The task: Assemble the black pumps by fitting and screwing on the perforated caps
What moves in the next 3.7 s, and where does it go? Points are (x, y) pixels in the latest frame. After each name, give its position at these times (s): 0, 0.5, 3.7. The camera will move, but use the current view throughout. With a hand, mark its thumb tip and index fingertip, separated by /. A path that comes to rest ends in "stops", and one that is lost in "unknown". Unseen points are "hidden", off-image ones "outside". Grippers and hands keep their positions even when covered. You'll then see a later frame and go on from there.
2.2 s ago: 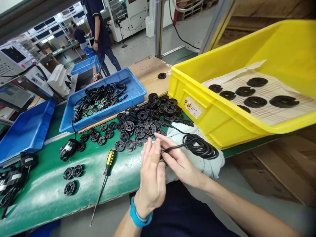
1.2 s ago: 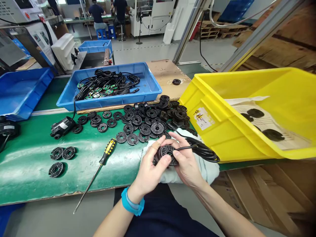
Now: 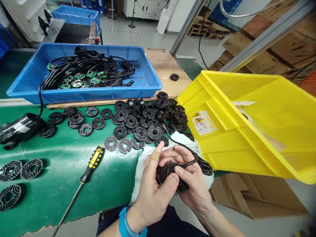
left hand: (176, 174)/(162, 144) (172, 166)/(170, 147) (199, 167)/(197, 140)
right hand: (176, 165)/(175, 148) (179, 166)/(174, 152) (162, 169)/(149, 145)

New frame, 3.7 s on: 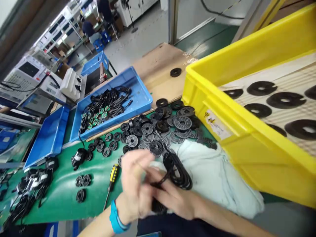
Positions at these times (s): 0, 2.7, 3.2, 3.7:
black pump with cord: (159, 196) (157, 203) (156, 202) hidden
yellow and black screwdriver: (111, 186) (131, 211) (117, 231) (102, 187)
left hand: (153, 192)/(156, 167) (120, 235)/(124, 223) (117, 231)/(120, 218) (99, 201)/(99, 193)
right hand: (149, 189)/(137, 167) (179, 209)/(148, 167) (183, 215)/(149, 162) unknown

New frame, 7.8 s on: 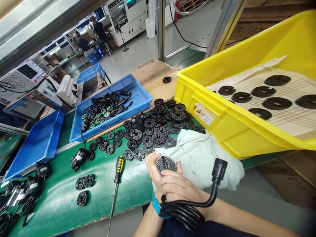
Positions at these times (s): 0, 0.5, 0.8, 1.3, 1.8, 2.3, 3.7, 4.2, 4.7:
black pump with cord: (166, 171) (165, 177) (164, 180) (167, 177) (172, 169) (170, 169) (172, 171) (172, 172) (168, 175)
black perforated cap: (166, 165) (166, 168) (166, 170) (167, 174) (172, 165) (172, 164) (172, 170) (171, 171) (167, 175)
yellow and black screwdriver: (117, 180) (117, 180) (117, 180) (117, 180) (117, 180) (117, 180) hidden (120, 204) hidden

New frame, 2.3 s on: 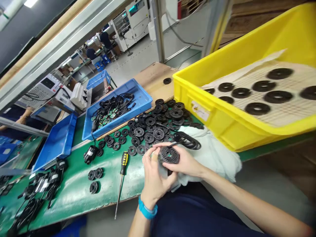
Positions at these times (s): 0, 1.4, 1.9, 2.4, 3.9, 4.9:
black pump with cord: (168, 159) (169, 161) (169, 161) (166, 164) (178, 169) (182, 166)
black perforated cap: (169, 155) (168, 159) (168, 160) (165, 164) (174, 170) (177, 168)
yellow and black screwdriver: (122, 171) hidden (124, 183) hidden (152, 201) (163, 202)
right hand: (163, 163)/(157, 149) (160, 168)/(158, 154) (161, 169)/(158, 154) (161, 170)/(159, 164) (177, 181)/(171, 167) (179, 169)/(175, 156)

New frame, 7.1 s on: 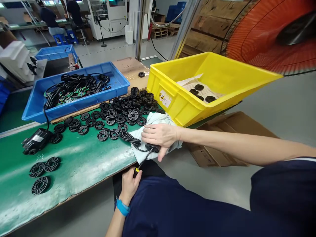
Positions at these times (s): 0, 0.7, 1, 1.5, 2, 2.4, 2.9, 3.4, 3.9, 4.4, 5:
black pump with cord: (154, 145) (140, 151) (137, 150) (134, 152) (134, 155) (135, 156) (133, 154) (132, 154) (133, 154) (134, 157) (133, 154)
black perforated cap: (152, 147) (138, 155) (136, 154) (135, 155) (136, 160) (136, 161) (134, 157) (133, 157) (135, 157) (135, 161) (132, 158)
yellow and black screwdriver: (136, 171) (127, 188) (127, 189) (129, 184) (128, 179) (128, 178) (130, 185) (132, 182) (130, 181) (130, 177) (123, 184)
left hand: (139, 170)/(137, 176) (129, 185)/(129, 190) (128, 187)/(128, 194) (130, 181)/(130, 186) (129, 177)/(129, 181) (129, 175)/(131, 174) (131, 183)/(131, 190) (133, 180)/(134, 189) (131, 179)/(132, 185) (131, 175)/(132, 173) (126, 182)/(124, 192)
right hand: (154, 159)/(145, 140) (136, 147)/(132, 149) (130, 145)/(131, 150) (124, 145)/(130, 150) (125, 153)/(135, 153) (126, 155)/(135, 155) (129, 145)/(128, 151) (130, 146)/(127, 150) (129, 147)/(127, 152) (130, 153)/(128, 156) (133, 153)/(128, 148)

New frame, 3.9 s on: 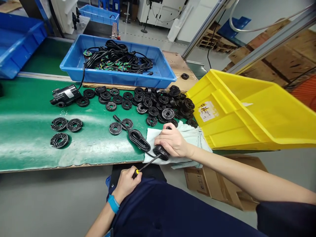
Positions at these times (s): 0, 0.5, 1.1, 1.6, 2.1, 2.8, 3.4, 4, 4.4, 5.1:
black pump with cord: (162, 151) (162, 153) (168, 151) (171, 147) (175, 151) (171, 151) (169, 152) (169, 147) (177, 146) (185, 144)
black perforated cap: (160, 154) (159, 158) (162, 154) (165, 149) (166, 152) (166, 155) (167, 158) (167, 161) stops
left hand: (138, 171)/(137, 176) (137, 167)/(138, 166) (136, 172)/(130, 180) unknown
right hand: (161, 141)/(154, 146) (160, 148)/(153, 149) (168, 150)/(163, 143) (167, 154)/(163, 139) (174, 164)/(164, 147) (173, 145)/(165, 145) (165, 143)/(163, 149) (164, 139)/(161, 146) (174, 137)/(169, 142) (182, 136)/(180, 141)

